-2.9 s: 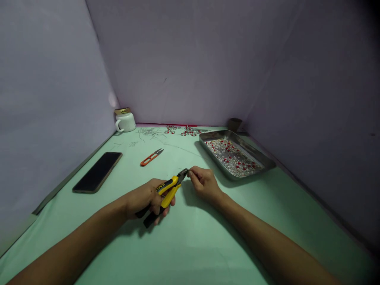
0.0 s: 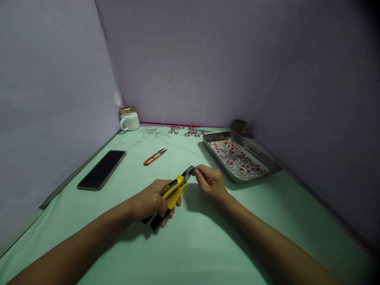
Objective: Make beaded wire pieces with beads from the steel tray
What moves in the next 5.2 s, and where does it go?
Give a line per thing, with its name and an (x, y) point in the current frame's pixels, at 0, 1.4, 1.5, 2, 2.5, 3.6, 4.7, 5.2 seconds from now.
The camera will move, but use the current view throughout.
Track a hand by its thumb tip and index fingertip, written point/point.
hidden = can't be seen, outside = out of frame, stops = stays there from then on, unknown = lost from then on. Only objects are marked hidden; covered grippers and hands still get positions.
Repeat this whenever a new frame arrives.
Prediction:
yellow and black pliers: (176, 187) (177, 180) (178, 179) (175, 188) (178, 183) (177, 188) (179, 182) (176, 188)
left hand: (162, 214)/(178, 202) (162, 197)/(177, 170) (162, 197)/(178, 171) (163, 213)/(179, 199) (163, 204)/(177, 174) (168, 212)/(182, 195) (163, 203)/(177, 173) (167, 213)/(181, 200)

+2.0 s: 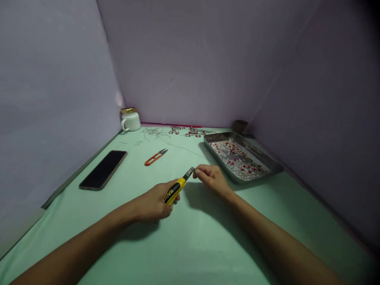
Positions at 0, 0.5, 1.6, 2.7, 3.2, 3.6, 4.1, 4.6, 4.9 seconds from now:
left hand: (165, 213)/(180, 199) (164, 204)/(178, 174) (169, 212)/(183, 195) (164, 203)/(178, 173) (168, 213)/(182, 200) (166, 206)/(180, 178) (165, 211)/(180, 194) (168, 212)/(182, 198) (167, 215)/(180, 201)

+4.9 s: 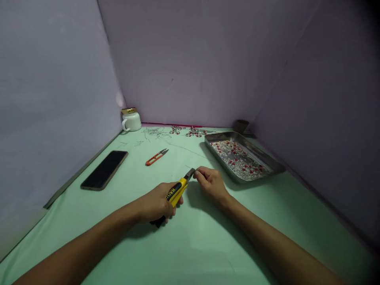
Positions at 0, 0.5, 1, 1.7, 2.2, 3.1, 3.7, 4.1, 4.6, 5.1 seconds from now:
yellow and black pliers: (178, 189) (180, 186) (176, 188) (161, 172) stops
wire piece with red and silver beads: (195, 171) (195, 171) (196, 169) (190, 174) (188, 192) (187, 198) (187, 200) (186, 201) (186, 207) (188, 202)
left hand: (168, 215)/(181, 201) (166, 207)/(181, 180) (165, 212)/(183, 201) (163, 181)/(167, 169) (190, 193)/(189, 190) (187, 199)/(186, 197) (185, 199)/(183, 199) (184, 200)/(182, 201) (184, 203)/(183, 206) (181, 194)/(185, 193)
right hand: (196, 173)/(197, 182) (196, 174)/(200, 183) (197, 171)/(195, 179) (186, 176)/(182, 176) (189, 196)/(184, 201) (185, 204)/(181, 209) (186, 204)/(182, 207) (186, 206)/(183, 211) (184, 212)/(185, 220) (187, 207)/(183, 212)

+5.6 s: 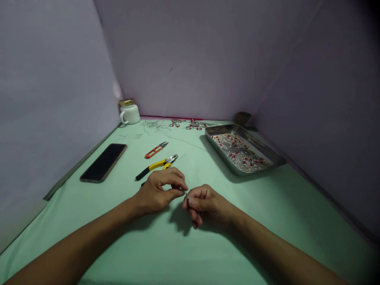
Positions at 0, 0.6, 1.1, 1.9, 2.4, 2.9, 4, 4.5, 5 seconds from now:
wire piece with red and silver beads: (188, 197) (187, 188) (186, 190) (186, 188) (185, 190) (182, 207) (185, 212) (184, 197) (184, 190)
left hand: (185, 190)/(186, 194) (184, 189)/(186, 191) (187, 191)/(187, 192) (186, 188)/(184, 191) (182, 188)/(182, 190) (179, 205)/(178, 210) (180, 215)/(181, 216) (178, 200)/(181, 201) (183, 191)/(183, 188)
right hand: (187, 201)/(184, 208) (183, 193)/(184, 199) (184, 196)/(185, 204) (185, 193)/(191, 205) (186, 193)/(187, 205) (183, 210)/(189, 223) (185, 215)/(191, 230) (185, 199)/(189, 213) (187, 193)/(183, 198)

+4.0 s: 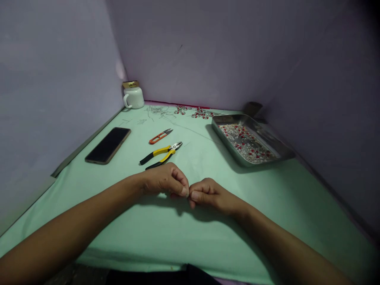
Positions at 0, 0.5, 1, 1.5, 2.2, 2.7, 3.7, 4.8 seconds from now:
wire piece with red and silver beads: (189, 196) (189, 182) (189, 176) (188, 176) (193, 168) (194, 156) (194, 159) (192, 160)
left hand: (185, 198)/(186, 199) (183, 184)/(186, 186) (188, 176)/(188, 174) (189, 169)/(186, 177) (192, 163)/(189, 164) (184, 153)/(182, 155) (185, 155)/(188, 156) (183, 156)/(186, 159)
right hand: (190, 198)/(194, 212) (190, 183)/(193, 197) (192, 179)/(187, 183) (193, 178)/(190, 188) (190, 173)/(188, 164) (207, 160)/(201, 157) (208, 158)/(202, 160) (204, 160)/(203, 162)

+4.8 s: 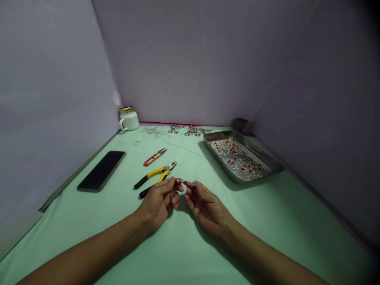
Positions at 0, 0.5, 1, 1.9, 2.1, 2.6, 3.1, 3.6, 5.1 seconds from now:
wire piece with red and silver beads: (185, 183) (184, 189) (187, 194) (188, 198) (189, 200) (188, 198) (187, 197) (189, 191) (187, 196)
left hand: (176, 179)/(179, 182) (180, 185)/(182, 188) (182, 186)/(184, 193) (187, 194)/(188, 202) (187, 197)/(187, 206) (184, 192)/(182, 202) (186, 190)/(182, 196) (188, 192)/(185, 197) (188, 193)/(185, 198)
right hand: (196, 183)/(196, 184) (196, 186)/(192, 186) (197, 187)/(191, 183) (197, 195)/(194, 192) (194, 197)/(193, 199) (191, 195)/(186, 199) (190, 190)/(190, 194) (188, 191)/(187, 189) (189, 192)/(188, 192)

